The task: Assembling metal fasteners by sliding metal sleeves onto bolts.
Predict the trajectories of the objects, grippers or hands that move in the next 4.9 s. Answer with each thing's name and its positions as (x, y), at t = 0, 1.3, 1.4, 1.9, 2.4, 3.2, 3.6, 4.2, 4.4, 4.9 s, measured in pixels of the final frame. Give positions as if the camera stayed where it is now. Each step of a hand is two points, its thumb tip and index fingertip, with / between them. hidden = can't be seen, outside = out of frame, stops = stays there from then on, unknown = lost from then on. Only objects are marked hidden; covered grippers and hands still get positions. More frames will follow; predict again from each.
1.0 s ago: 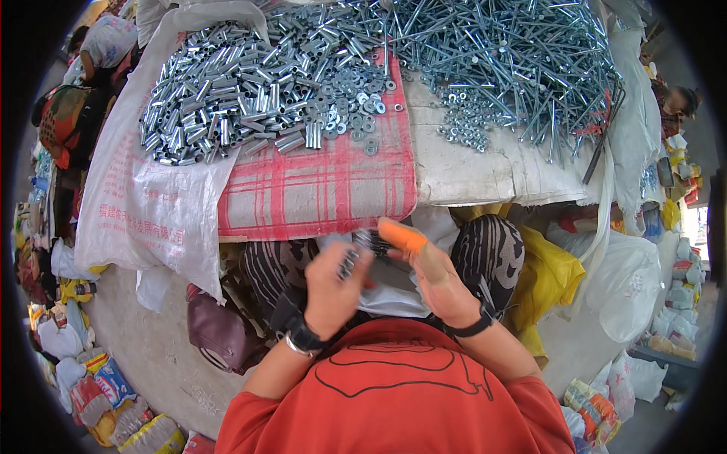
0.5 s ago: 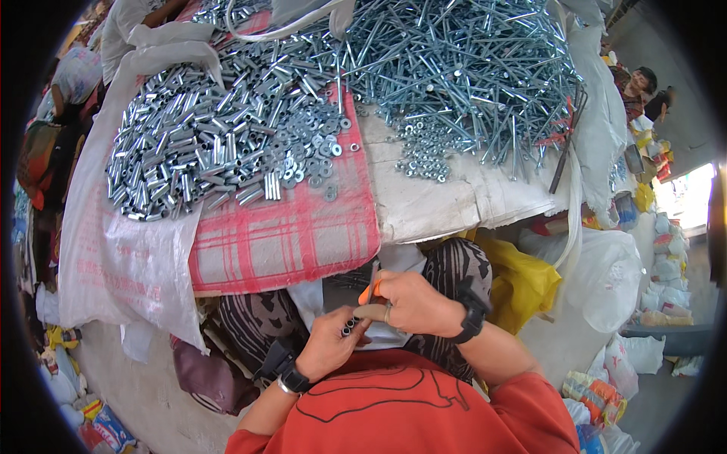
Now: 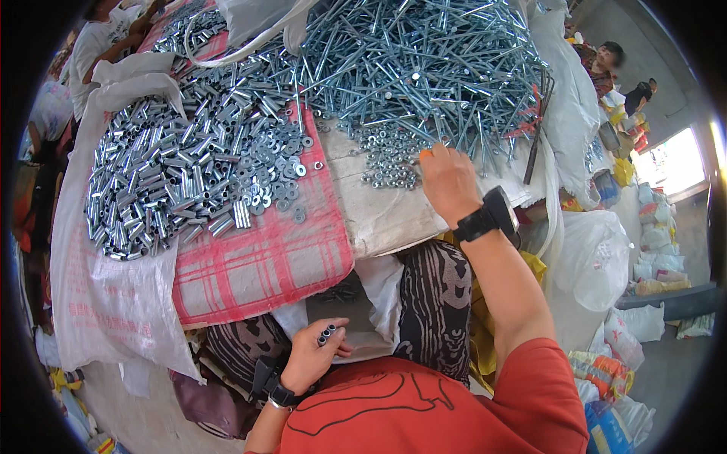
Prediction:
bunch of short metal sleeves: (326, 335) (293, 340) (297, 339) (318, 344) (299, 341) (300, 334) (308, 335) (328, 340) (326, 337) (325, 335)
long steel bolt: hidden (322, 348) (325, 335) (295, 308) (294, 305) (300, 303) (313, 301) (346, 308) (345, 309) (336, 302)
left hand: (341, 333)/(347, 324) (271, 318)/(304, 303) (275, 318)/(307, 304) (335, 337)/(347, 331) (316, 333)/(316, 311) (319, 326)/(322, 313) (321, 327)/(323, 314) (341, 332)/(342, 314) (332, 331)/(334, 314) (342, 329)/(345, 314)
right hand: (431, 166)/(431, 164) (362, 356)/(341, 342) (362, 349)/(344, 333) (337, 278)/(329, 248) (320, 168)/(324, 160) (318, 239)/(319, 235) (334, 282)/(331, 270) (363, 296)/(355, 281) (357, 296)/(353, 290) (409, 189)/(414, 174)

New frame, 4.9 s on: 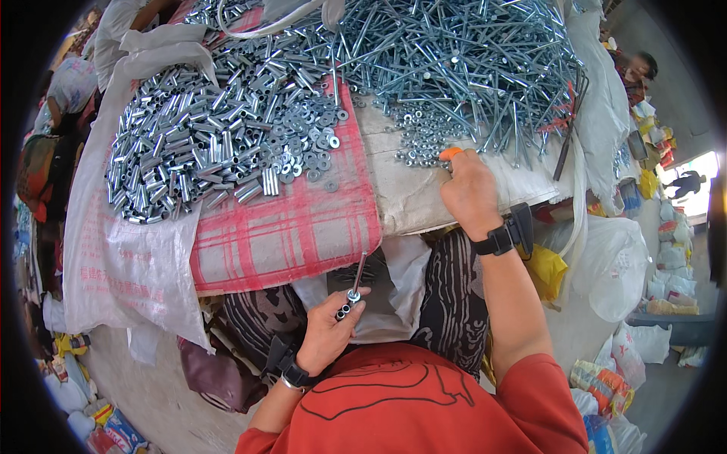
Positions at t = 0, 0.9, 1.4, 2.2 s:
long steel bolt: (358, 278) (356, 298) (361, 290) (358, 279)
flat metal washer: (353, 296) (341, 307) (343, 300) (348, 305)
small hex nut: (446, 166) (378, 282) (383, 272) (357, 300)
left hand: (362, 306)/(366, 292) (347, 318)/(354, 306) (341, 311)/(344, 300) (351, 319)/(351, 315)
right hand: (441, 171)/(447, 156) (385, 288)/(378, 274) (386, 283)/(382, 268) (360, 308)/(357, 299)

